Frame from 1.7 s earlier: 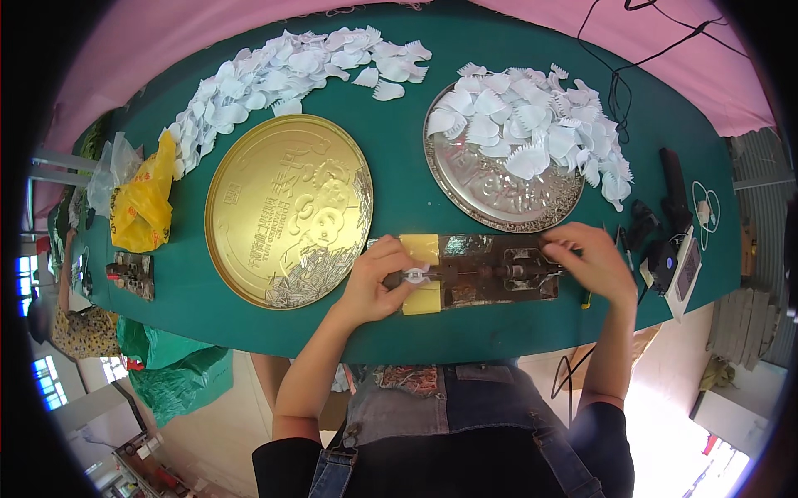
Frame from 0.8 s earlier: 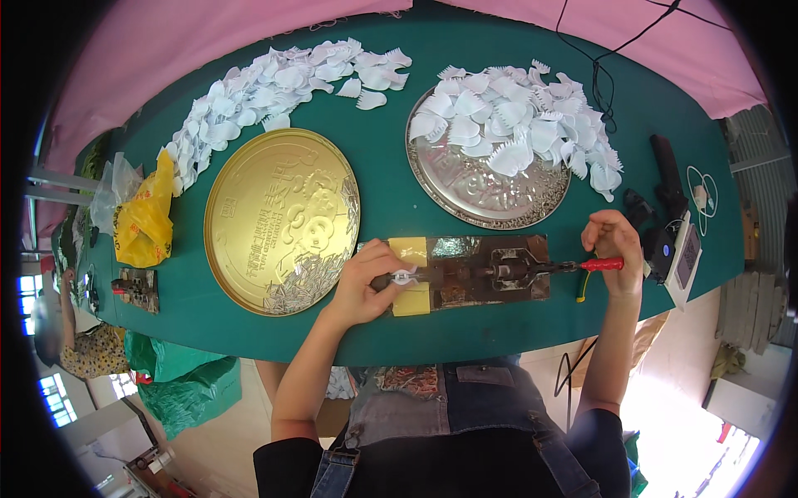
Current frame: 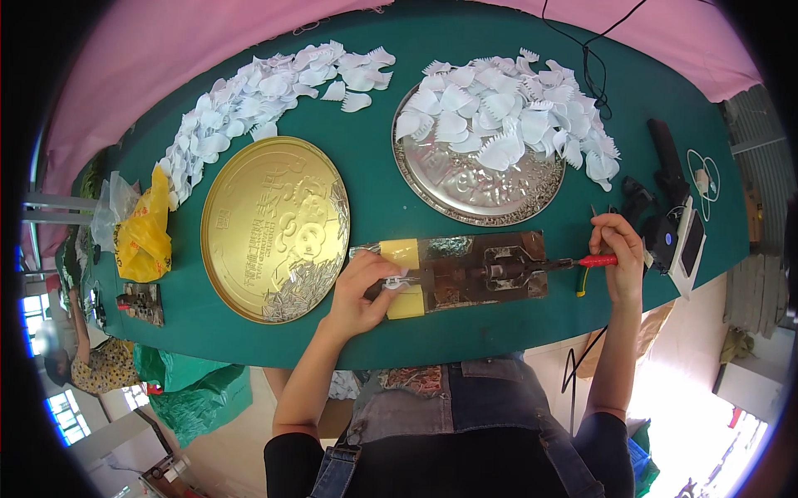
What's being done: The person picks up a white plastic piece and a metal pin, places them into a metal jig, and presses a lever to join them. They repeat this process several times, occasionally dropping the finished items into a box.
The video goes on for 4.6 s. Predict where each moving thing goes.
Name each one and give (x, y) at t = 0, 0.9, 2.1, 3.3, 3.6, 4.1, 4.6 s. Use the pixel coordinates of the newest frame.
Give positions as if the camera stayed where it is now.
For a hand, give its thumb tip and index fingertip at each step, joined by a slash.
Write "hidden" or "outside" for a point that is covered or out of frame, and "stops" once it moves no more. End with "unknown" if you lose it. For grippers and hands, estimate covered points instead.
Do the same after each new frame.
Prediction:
red-handled jig lever: (598, 260) (603, 264) (565, 268) (580, 273) (575, 270) (567, 267) (567, 267)
white plastic claw clip: (395, 281) (400, 284) (398, 279) (400, 279) (399, 279) (385, 295) hidden
left hand: (402, 285)/(399, 272) (403, 285)/(406, 277) (406, 286)/(403, 230) (407, 286)/(401, 272) (407, 287)/(401, 272) (385, 314)/(365, 299) (237, 356)/(222, 340)
right hand: (606, 229)/(594, 222) (612, 250)/(601, 236) (570, 257)/(555, 261) (568, 262)/(549, 252) (566, 249)/(558, 238) (586, 224)/(579, 219) (553, 224)/(545, 212)

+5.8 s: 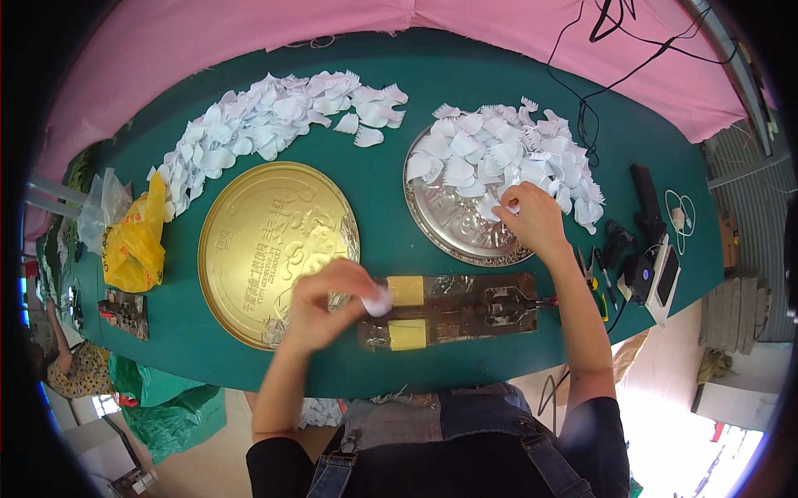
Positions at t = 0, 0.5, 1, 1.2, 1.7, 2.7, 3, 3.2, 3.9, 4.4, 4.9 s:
white plastic clip half: (377, 300) (410, 326) (407, 320) stops
white plastic clip half: (491, 207) (493, 219) (448, 263) (423, 280) (399, 306) stops
thin metal pin: hidden hidden hidden hidden hidden hidden (394, 273) (415, 307) (420, 310) hidden hidden
left hand: (369, 300)/(370, 290) (405, 331)/(405, 322) (406, 327)/(406, 315) (395, 320)/(398, 311) (401, 318)/(389, 293) (412, 322)/(413, 306) stops
right hand: (499, 212)/(508, 208) (488, 227)/(497, 222) (452, 261)/(448, 250) (423, 277)/(421, 263) (406, 310)/(401, 300) (353, 254)/(352, 247) (402, 278)/(397, 272) (424, 308)/(420, 301) (439, 296)/(436, 285) (480, 212)/(483, 205) (515, 222)/(516, 211)

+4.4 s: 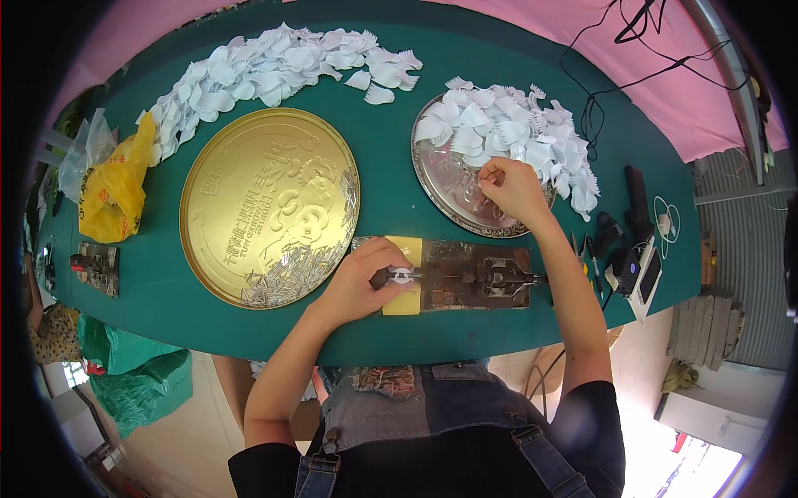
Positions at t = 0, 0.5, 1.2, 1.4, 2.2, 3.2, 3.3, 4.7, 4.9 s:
small metal spring: hidden hidden (493, 220) (461, 219) (398, 270) hidden hidden hidden hidden
right hand: (482, 185)/(485, 179) (516, 199)/(518, 189) (498, 212)/(499, 207) (471, 222)/(465, 216) (412, 275)/(404, 269) (413, 277)/(406, 268) (413, 277)/(405, 268) (416, 285)/(411, 283) (415, 285)/(411, 283)

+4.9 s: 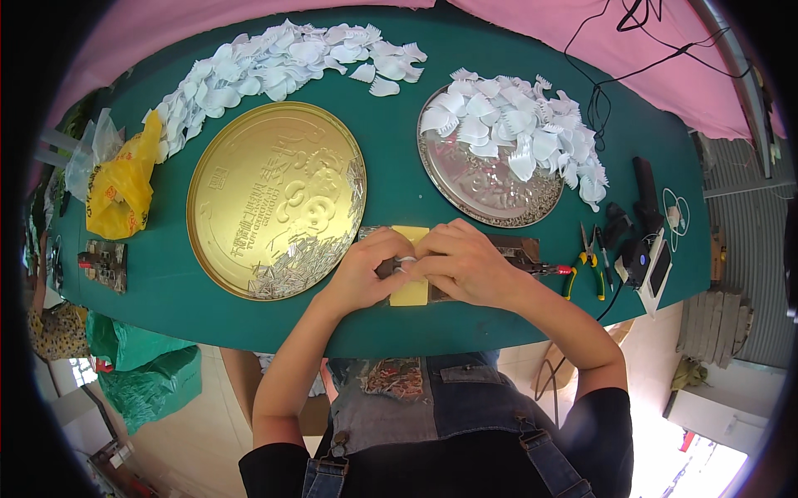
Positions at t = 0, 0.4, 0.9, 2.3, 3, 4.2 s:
red-handled jig lever: (564, 269) (564, 269) (564, 269) (564, 269) (586, 269) (563, 269)
white plastic clip half: (407, 265) (407, 268) (408, 267) (403, 270) (408, 258) (230, 357)
white plastic clip half: (408, 259) (407, 260) (408, 259) (405, 261) (408, 250) (230, 349)
left hand: (411, 272)/(410, 258) (413, 277)/(408, 258) (415, 276)/(409, 256) (412, 274)/(408, 257) (415, 265)/(409, 253) (220, 343)/(208, 347)
right hand: (421, 276)/(418, 274) (418, 269)/(414, 261) (421, 264)/(423, 258) (423, 277)/(418, 269) (588, 229)/(569, 236) (568, 243)/(569, 207)

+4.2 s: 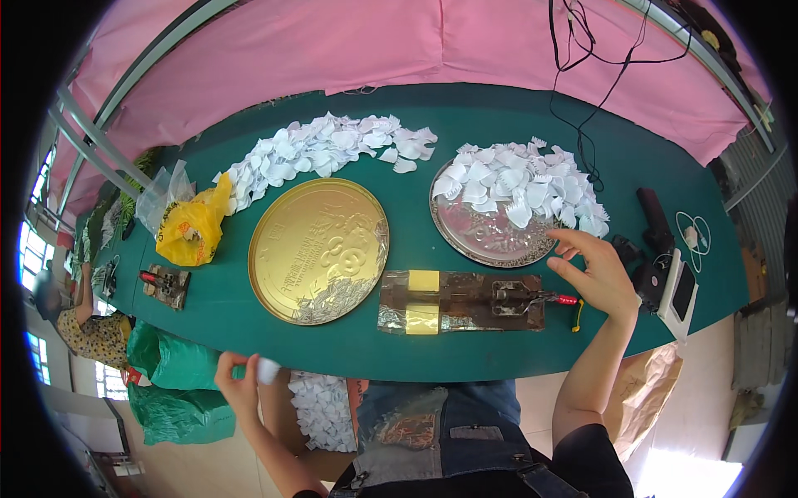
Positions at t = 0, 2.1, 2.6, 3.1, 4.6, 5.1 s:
white plastic clip half: hidden (465, 260) (419, 287) (429, 291) stops
thin metal pin: hidden hidden hidden (383, 231) (437, 297) (438, 296)
left hand: (260, 357)/(249, 359) (425, 314)/(425, 266) (430, 310)/(430, 262) (434, 309)/(434, 290) stops
right hand: (551, 263)/(551, 234) (467, 258)/(467, 245) (430, 293)/(425, 285) (385, 232)/(387, 228) (442, 299)/(446, 296) (492, 230)/(496, 225)

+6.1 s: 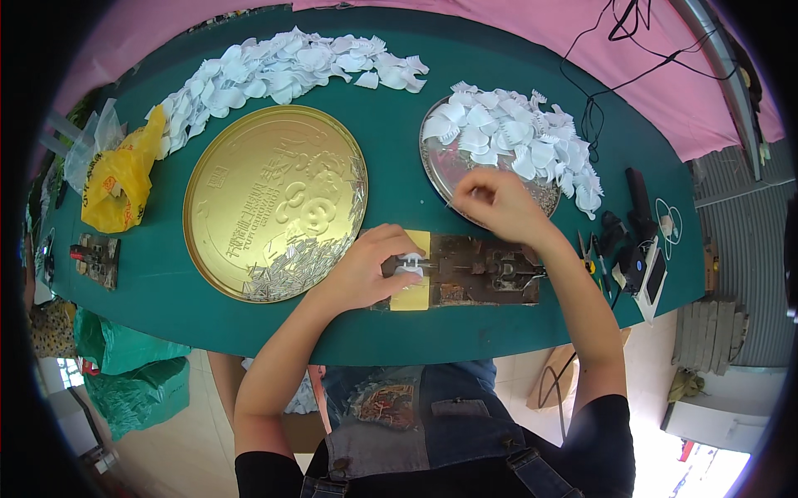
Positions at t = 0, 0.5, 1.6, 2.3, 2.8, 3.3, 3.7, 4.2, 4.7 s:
small metal spring: (450, 204) (413, 251) hidden hidden hidden hidden hidden hidden hidden
right hand: (458, 203)/(460, 201) (424, 253)/(427, 249) (420, 258)/(424, 256) (433, 283)/(429, 271) (431, 281)/(424, 272) (423, 280)/(427, 273) (420, 277)/(424, 270) (423, 273)/(425, 265) (426, 269)/(420, 265)

